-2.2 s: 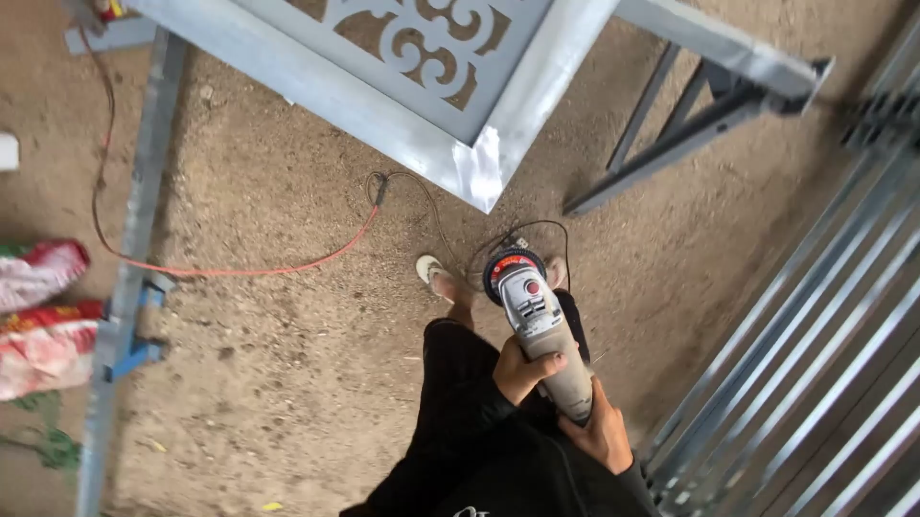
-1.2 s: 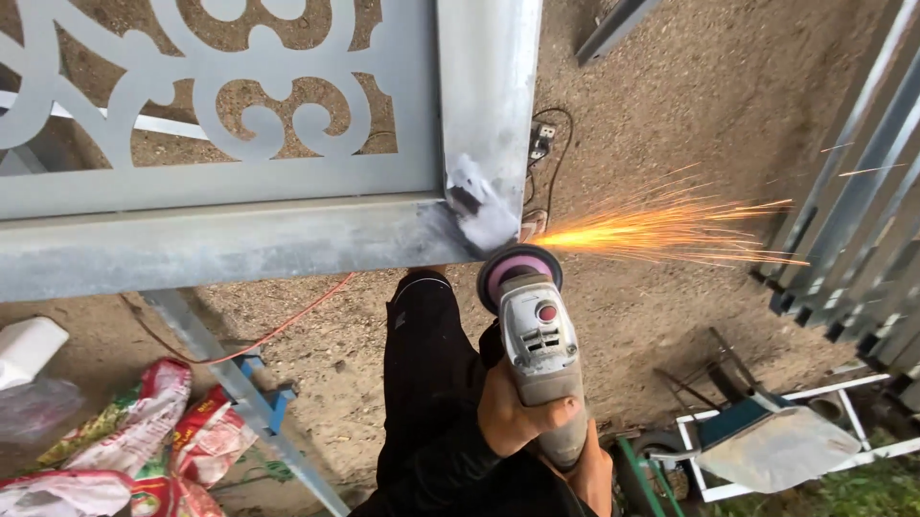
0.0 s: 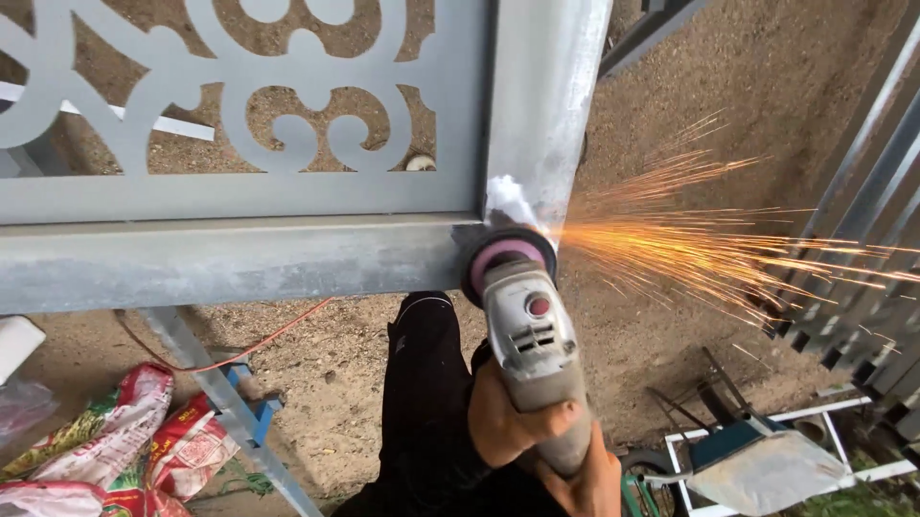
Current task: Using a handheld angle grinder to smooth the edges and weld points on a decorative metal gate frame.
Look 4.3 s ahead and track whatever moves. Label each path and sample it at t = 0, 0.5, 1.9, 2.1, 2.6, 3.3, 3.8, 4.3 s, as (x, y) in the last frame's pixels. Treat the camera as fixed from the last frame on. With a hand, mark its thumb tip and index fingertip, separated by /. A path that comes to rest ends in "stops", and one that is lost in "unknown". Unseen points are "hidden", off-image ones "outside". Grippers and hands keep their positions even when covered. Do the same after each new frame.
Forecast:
grey angle grinder with purple disc: (536, 352) (533, 345) (548, 337) (547, 328) (533, 328) (571, 344) (578, 281) (585, 272)
left hand: (571, 406)/(562, 364) (564, 402)/(552, 360) (570, 397)/(569, 372) (570, 390)/(567, 366) (556, 388)/(555, 356) (598, 404)/(587, 355) (603, 347)/(593, 297) (604, 343)/(594, 302)
right hand: (543, 463)/(573, 422) (538, 460)/(575, 408) (550, 448)/(593, 402) (547, 439)/(592, 402) (537, 437)/(585, 392) (570, 440)/(598, 411) (579, 388)/(626, 341) (567, 384)/(618, 337)

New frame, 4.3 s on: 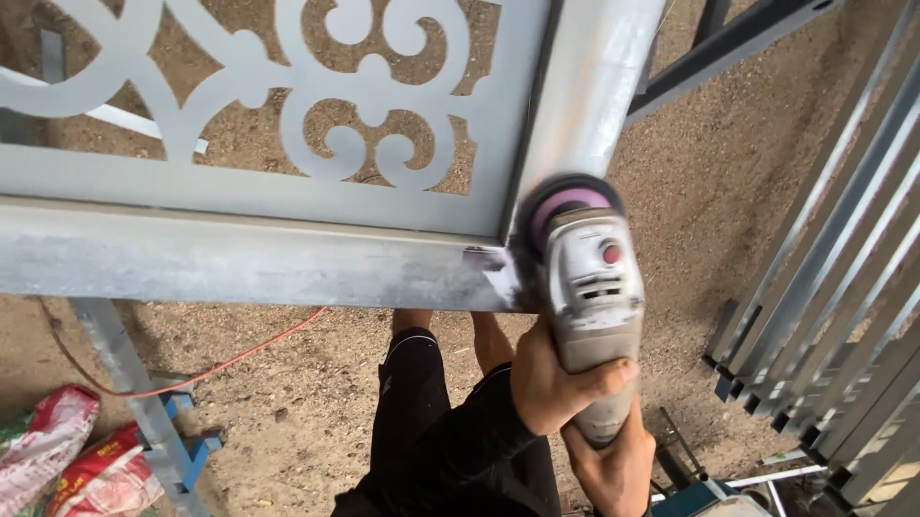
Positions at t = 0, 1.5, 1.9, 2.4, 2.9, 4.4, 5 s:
grey angle grinder with purple disc: (595, 309) (591, 316) (576, 325) (616, 294) (614, 286) (608, 246) (585, 233)
left hand: (627, 366)/(610, 333) (624, 373)/(601, 327) (614, 385)/(591, 336) (662, 363)/(643, 309) (662, 364)/(638, 319) (671, 313)/(627, 247) (645, 279)/(597, 219)
right hand: (567, 420)/(615, 378) (563, 432)/(607, 404) (559, 441)/(602, 409) (620, 405)/(670, 354) (636, 381)/(676, 330) (682, 303)/(699, 256) (679, 248)/(680, 186)

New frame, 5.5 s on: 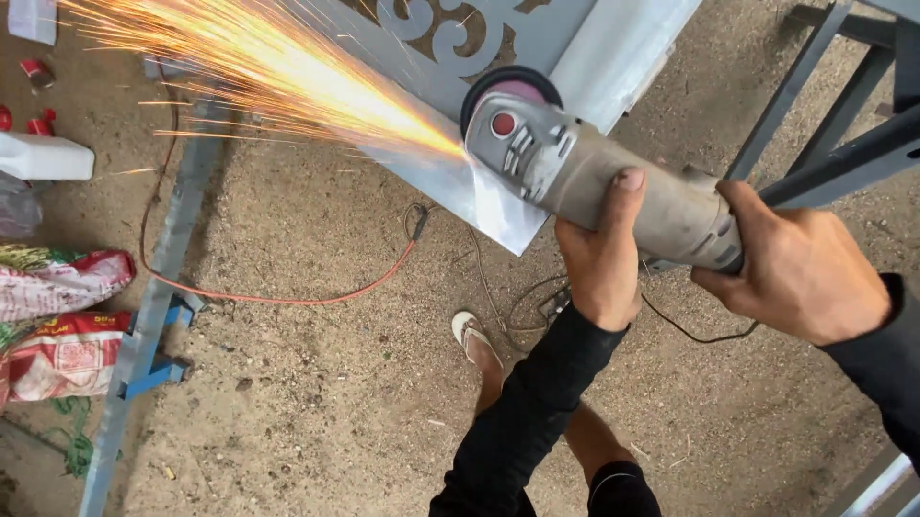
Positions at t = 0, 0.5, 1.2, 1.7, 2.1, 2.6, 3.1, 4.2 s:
grey angle grinder with purple disc: (599, 177) (585, 180) (595, 183) (607, 173) (615, 193) (611, 177) (602, 228) (619, 217)
left hand: (632, 178)/(608, 156) (614, 184)/(604, 164) (629, 188)/(623, 165) (641, 173)/(645, 166) (653, 194)/(648, 175) (642, 179)/(633, 163) (633, 230)/(605, 187) (654, 226)/(642, 191)
right hand: (697, 276)/(721, 203) (690, 279)/(709, 211) (699, 286)/(716, 219) (706, 274)/(730, 204) (711, 297)/(734, 229) (704, 286)/(734, 210) (714, 310)/(724, 241) (720, 310)/(739, 253)

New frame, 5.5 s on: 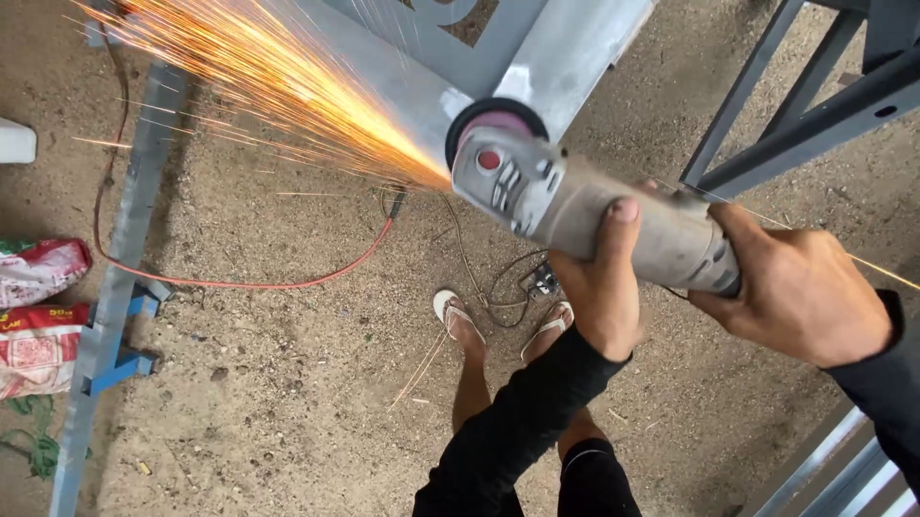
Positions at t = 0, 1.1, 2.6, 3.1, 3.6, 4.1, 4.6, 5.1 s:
grey angle grinder with purple disc: (589, 210) (615, 216) (620, 180) (609, 201) (618, 169) (589, 196) (638, 423) (528, 421)
left hand: (629, 208)/(588, 173) (654, 217)/(616, 186) (664, 178)/(639, 145) (646, 193)/(617, 162) (649, 168)/(624, 142) (624, 193)/(589, 160) (650, 483)/(626, 393) (547, 484)/(535, 406)
right hand: (693, 292)/(706, 228) (713, 301)/(735, 254) (718, 279)/(732, 217) (709, 288)/(724, 228) (705, 281)/(727, 211) (686, 296)/(702, 242) outside/(662, 496) outside

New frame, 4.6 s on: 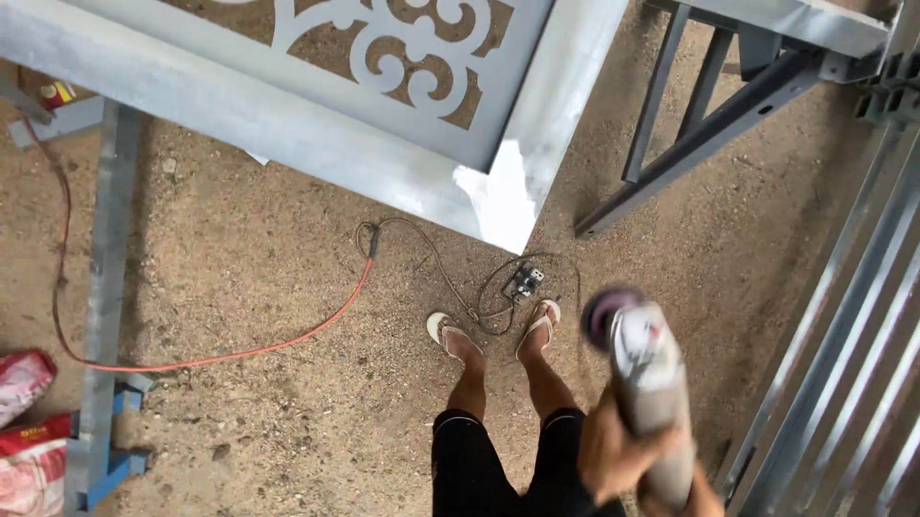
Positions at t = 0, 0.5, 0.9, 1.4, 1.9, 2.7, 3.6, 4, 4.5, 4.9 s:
grey angle grinder with purple disc: (647, 391) (569, 412) (542, 374) (531, 370) (507, 320) (519, 369) (514, 337) (509, 314) (509, 315) (586, 355)
left hand: (675, 431)/(637, 370) (607, 452)/(575, 398) (564, 385)/(539, 345) (547, 367)/(530, 336) (526, 313)/(514, 292) (533, 353)/(518, 333) (538, 330)/(520, 316) (531, 308)/(514, 294) (533, 309)/(517, 292) (588, 340)/(573, 315)
right hand: (640, 488)/(675, 444) (582, 493)/(595, 486) (522, 486)/(550, 441) (501, 482)/(549, 434) (480, 435)/(523, 401) (491, 481)/(531, 442) (495, 457)/(535, 416) (487, 439)/(532, 396) (489, 451)/(535, 408) (563, 479)/(603, 456)

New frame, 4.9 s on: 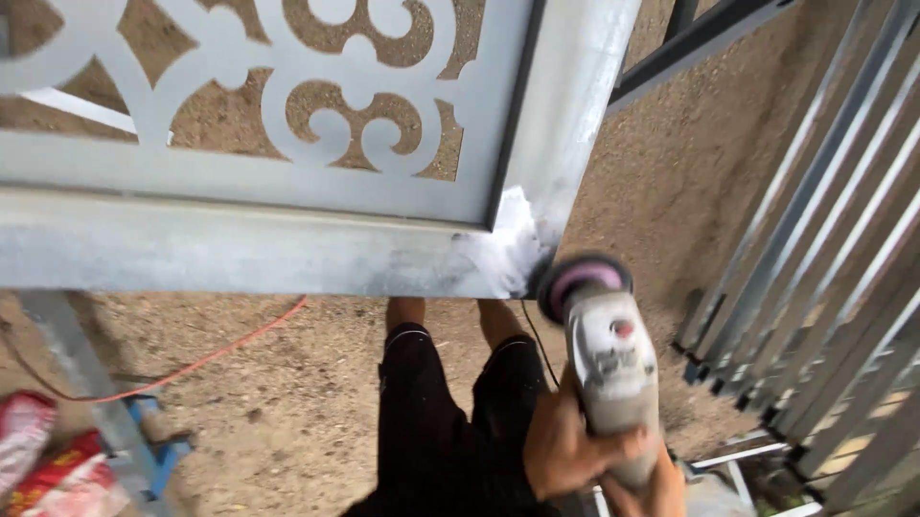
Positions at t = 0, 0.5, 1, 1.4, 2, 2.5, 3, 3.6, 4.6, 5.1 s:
grey angle grinder with purple disc: (614, 373) (592, 307) (587, 302) (597, 288) (568, 298) (576, 291) (573, 290) (582, 384) (563, 386) (545, 363)
left hand: (642, 436)/(608, 366) (630, 376)/(579, 324) (629, 376)/(578, 318) (626, 368)/(584, 303) (601, 376)/(561, 315) (603, 371)/(564, 322) (602, 369)/(565, 317) (622, 443)/(582, 385) (600, 444)/(557, 378) (591, 418)/(553, 362)
right hand: (600, 470)/(629, 432) (594, 406)/(622, 358) (601, 407)/(622, 362) (603, 394)/(627, 360) (591, 403)/(617, 354) (585, 400)/(610, 359) (584, 400)/(612, 353) (627, 437)/(623, 450) (610, 434)/(604, 445) (551, 466)/(571, 417)

